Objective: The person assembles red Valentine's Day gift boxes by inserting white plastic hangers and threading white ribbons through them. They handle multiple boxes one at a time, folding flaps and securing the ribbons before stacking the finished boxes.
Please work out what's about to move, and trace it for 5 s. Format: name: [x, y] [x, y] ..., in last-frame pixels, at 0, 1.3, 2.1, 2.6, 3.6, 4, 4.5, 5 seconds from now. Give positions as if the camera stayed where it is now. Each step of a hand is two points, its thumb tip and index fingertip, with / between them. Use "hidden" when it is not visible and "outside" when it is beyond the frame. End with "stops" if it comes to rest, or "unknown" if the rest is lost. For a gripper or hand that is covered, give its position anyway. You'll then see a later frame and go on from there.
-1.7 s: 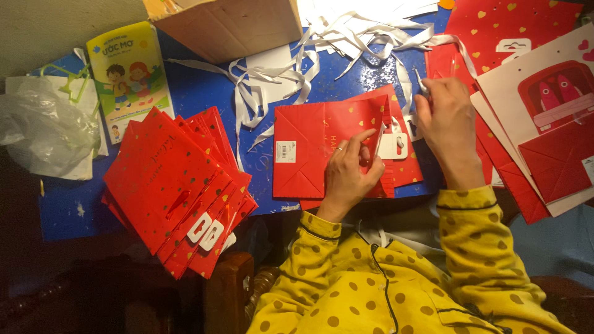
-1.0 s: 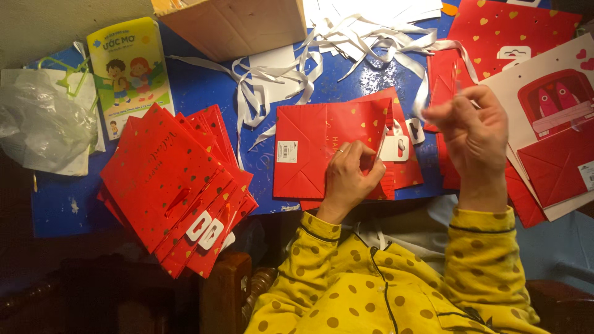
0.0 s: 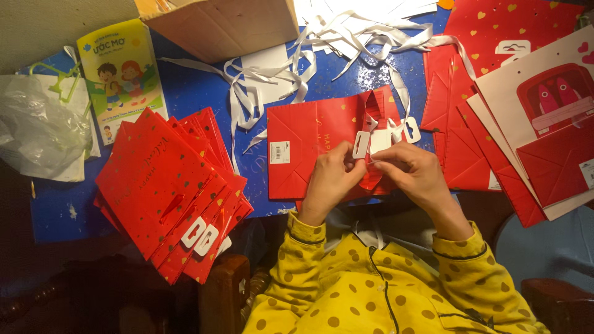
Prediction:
white ribbon: [404, 107] [405, 104] [405, 106] [405, 106] [403, 111] [392, 130] [387, 135] [363, 157]
left hand: [363, 161]/[356, 156] [366, 158]/[352, 162] [365, 158]/[358, 161] [365, 160]/[361, 157] [352, 150]/[349, 152] [346, 144]/[347, 148] [357, 155]/[355, 155] [370, 164]/[363, 154]

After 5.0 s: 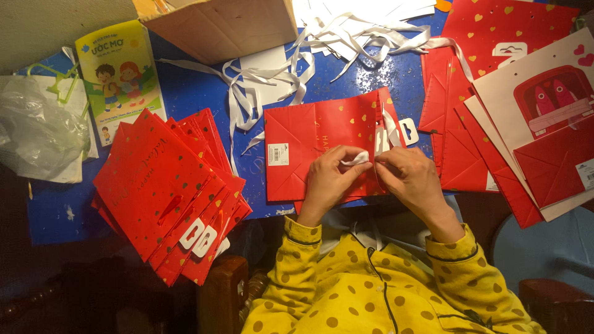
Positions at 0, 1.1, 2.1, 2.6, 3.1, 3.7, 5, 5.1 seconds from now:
white ribbon: [362, 158] [346, 160] [350, 153] [337, 155] [329, 158] [325, 152] [312, 152] [321, 157]
left hand: [368, 165]/[361, 155] [351, 154]/[348, 150] [367, 160]/[358, 149] [352, 148]/[347, 150] [349, 149]/[348, 148] [350, 145]/[351, 149] [338, 150]/[340, 149] [342, 154]/[343, 152]
right hand: [378, 165]/[378, 159] [373, 167]/[374, 160] [376, 162]/[376, 157] [375, 166]/[374, 157] [381, 163]/[379, 156] [379, 163]/[380, 157] [376, 145]/[391, 144] [377, 144]/[390, 143]

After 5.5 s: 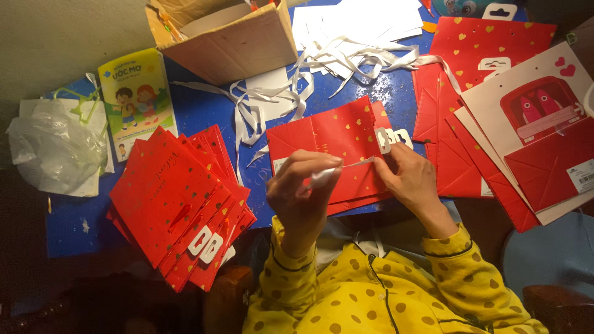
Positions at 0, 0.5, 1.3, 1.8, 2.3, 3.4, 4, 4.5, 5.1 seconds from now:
red gift bag with gold hearts: [328, 156] [327, 157] [321, 156] [333, 164] [333, 164] [333, 171] stops
white ribbon: [329, 173] [336, 182] [337, 176] [335, 174] [338, 181] [348, 213] stops
left hand: [338, 167]/[331, 162] [323, 163]/[319, 155] [331, 178]/[313, 180] [310, 164]/[296, 162] [321, 154]/[309, 156] [355, 142]/[353, 139] [355, 141]/[353, 135] [355, 145]/[353, 142] [354, 145]/[351, 141]
right hand: [375, 159]/[384, 157] [372, 162]/[380, 158] [362, 172]/[363, 152] [371, 180]/[369, 171] [379, 184]/[364, 154] [382, 161]/[382, 146] [381, 144]/[371, 136] [379, 148]/[368, 137] [375, 152]/[366, 141]

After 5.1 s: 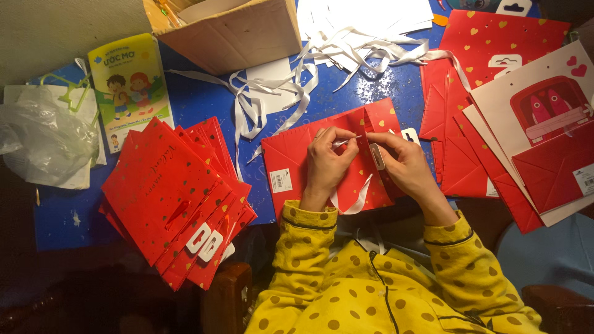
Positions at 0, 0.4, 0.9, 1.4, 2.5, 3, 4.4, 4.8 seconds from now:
white ribbon: [349, 210] [348, 210] [349, 211] [348, 212] [347, 208] [343, 197] [344, 154] [342, 152]
left hand: [354, 140]/[351, 136] [355, 144]/[352, 140] [356, 145]/[352, 142] [359, 146]/[355, 142] [360, 146]/[357, 141] [358, 144]/[355, 136] [348, 139]/[347, 130] [343, 138]/[342, 127]

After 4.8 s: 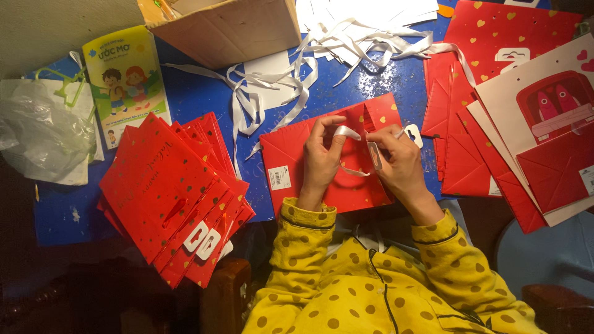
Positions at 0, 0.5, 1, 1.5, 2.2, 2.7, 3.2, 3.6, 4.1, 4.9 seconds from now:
red gift bag with gold hearts: [331, 159] [332, 159] [332, 159] [331, 159] [330, 158] [330, 151] [327, 141] [325, 139] [337, 145] [342, 139]
white ribbon: [343, 147] [346, 149] [348, 151] [353, 155] [387, 134] [399, 125] [377, 126] [374, 132] [375, 148] [397, 154]
left hand: [344, 132]/[344, 121] [348, 134]/[345, 122] [349, 141]/[349, 123] [350, 137]/[350, 122] [373, 147]/[368, 131] [388, 166]/[374, 132] [358, 164]/[352, 133] [357, 166]/[354, 132] [365, 173]/[364, 138] [410, 190]/[413, 174]
right hand: [369, 144]/[368, 137] [371, 143]/[371, 124] [371, 142]/[371, 134] [386, 128]/[385, 128] [401, 126]/[398, 127] [414, 114]/[409, 108] [397, 147]/[367, 134] [411, 153]/[418, 121] [415, 165]/[403, 169] [426, 146]/[420, 127]

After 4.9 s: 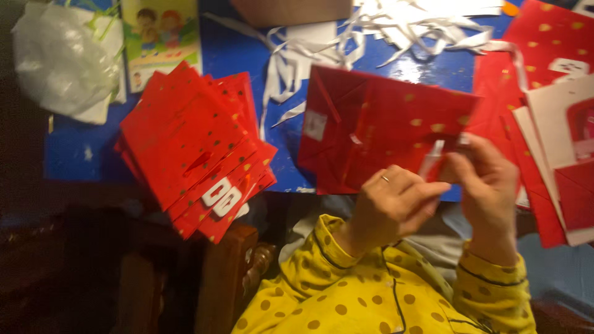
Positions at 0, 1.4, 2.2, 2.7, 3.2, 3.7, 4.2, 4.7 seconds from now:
red gift bag with gold hearts: [379, 135] [203, 140] stops
white ribbon: [432, 161] [232, 166] stops
cream and red gift bag with sardine tin print: [568, 148] [568, 148] [590, 181] [502, 174] [422, 162] [378, 168] [366, 158] [359, 148]
white ribbon: [499, 45] [499, 45] [499, 45] [499, 45] [499, 45] [499, 45] [499, 45] [444, 107]
left hand: [435, 199]/[444, 184] [433, 180]/[442, 165] [438, 196]/[447, 183] [409, 170]/[414, 142] [339, 129]/[369, 100] [414, 178]/[407, 146] [411, 193]/[409, 145] [389, 172]/[389, 150]
right hand: [456, 158]/[454, 138] [467, 164]/[472, 147] [488, 195]/[511, 178] [432, 208]/[438, 189] [436, 180]/[465, 148] [419, 170]/[439, 139] [453, 115]/[488, 88] [479, 152]/[480, 132]

